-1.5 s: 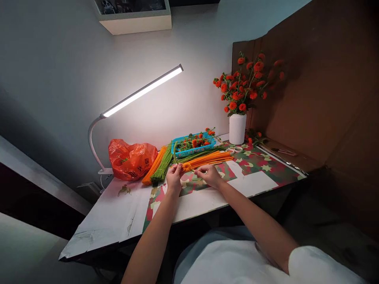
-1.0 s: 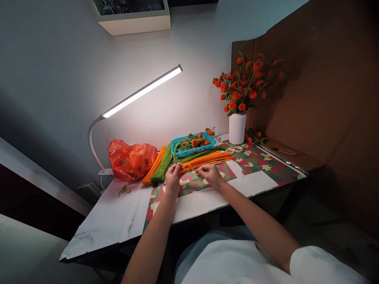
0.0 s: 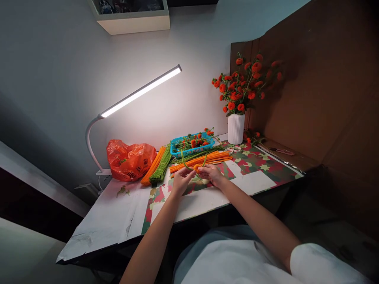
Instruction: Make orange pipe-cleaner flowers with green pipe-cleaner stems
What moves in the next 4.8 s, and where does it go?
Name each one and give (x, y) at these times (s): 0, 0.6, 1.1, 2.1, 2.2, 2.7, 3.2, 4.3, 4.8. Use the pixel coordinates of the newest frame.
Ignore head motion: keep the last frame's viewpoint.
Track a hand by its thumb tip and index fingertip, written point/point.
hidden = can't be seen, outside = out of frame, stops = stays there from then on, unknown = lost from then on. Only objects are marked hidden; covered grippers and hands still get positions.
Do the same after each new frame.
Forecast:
left hand: (196, 172)/(195, 171) (195, 172)/(195, 172) (193, 172)/(190, 169) (198, 174)/(194, 181) (198, 174)/(194, 181) (197, 172)/(193, 181) (193, 169)/(196, 175) (194, 170)/(196, 169) (198, 172)/(196, 166)
right hand: (197, 169)/(198, 170) (197, 169)/(198, 170) (197, 169)/(199, 171) (197, 167)/(197, 172) (197, 167)/(198, 173) (199, 163)/(200, 170) (200, 166)/(199, 168) (205, 162)/(206, 161) (200, 166)/(202, 165)

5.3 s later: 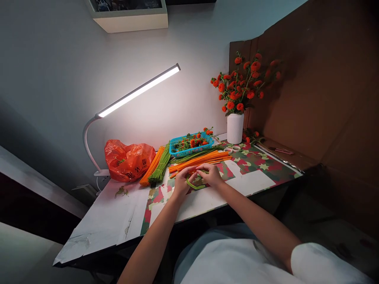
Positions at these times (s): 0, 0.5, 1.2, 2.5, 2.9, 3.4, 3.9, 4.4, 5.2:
orange pipe-cleaner flower with green stem: (192, 179) (194, 181) (193, 182) (200, 167) (200, 165) (201, 168) (200, 167) stops
right hand: (197, 171)/(196, 170) (196, 175)/(195, 175) (191, 184)/(189, 177) (197, 169)/(197, 168) (196, 172)/(195, 169) (196, 173)/(196, 173) (199, 173)/(199, 174) (198, 176)/(197, 179) (198, 171)/(197, 177)

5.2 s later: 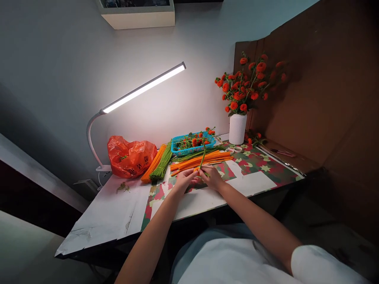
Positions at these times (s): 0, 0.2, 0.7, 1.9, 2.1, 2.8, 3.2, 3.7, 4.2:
orange pipe-cleaner flower with green stem: (201, 164) (199, 166) (199, 167) (202, 163) (196, 165) (197, 166) (195, 167) (193, 167) (189, 175)
left hand: (199, 171)/(200, 173) (200, 173)/(199, 171) (195, 168)/(196, 166) (202, 178)/(201, 176) (199, 173)/(197, 169) (197, 173)/(193, 168) (197, 171)/(196, 170) (195, 170)/(194, 168) (195, 170)/(194, 171)

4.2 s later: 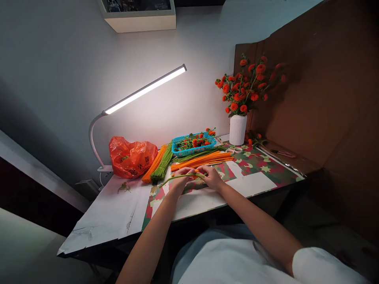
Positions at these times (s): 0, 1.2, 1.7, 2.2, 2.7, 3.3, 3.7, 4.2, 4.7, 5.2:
orange pipe-cleaner flower with green stem: (189, 175) (189, 179) (191, 179) (190, 178) (191, 177) (194, 179) (196, 178) (200, 176) stops

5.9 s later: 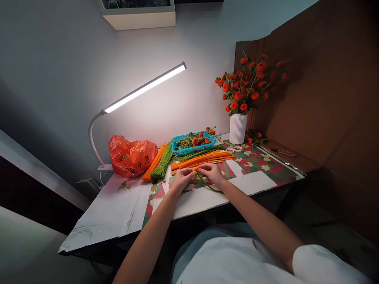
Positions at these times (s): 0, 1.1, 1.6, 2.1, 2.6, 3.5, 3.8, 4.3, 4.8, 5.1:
orange pipe-cleaner flower with green stem: (199, 176) (197, 174) (197, 170) (197, 167) (198, 168) (195, 166) (193, 168) stops

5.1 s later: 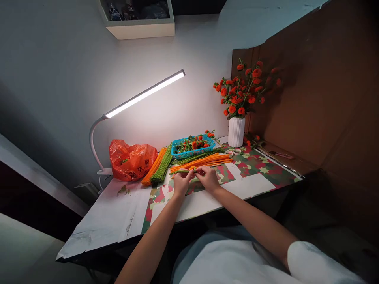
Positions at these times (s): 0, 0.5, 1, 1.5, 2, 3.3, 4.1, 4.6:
left hand: (194, 170)/(191, 173) (193, 168)/(192, 170) (194, 170)/(195, 169) (191, 168)/(194, 167) (199, 173)/(198, 177) (196, 171)/(196, 174) (196, 172)/(196, 175) (195, 171)/(192, 171)

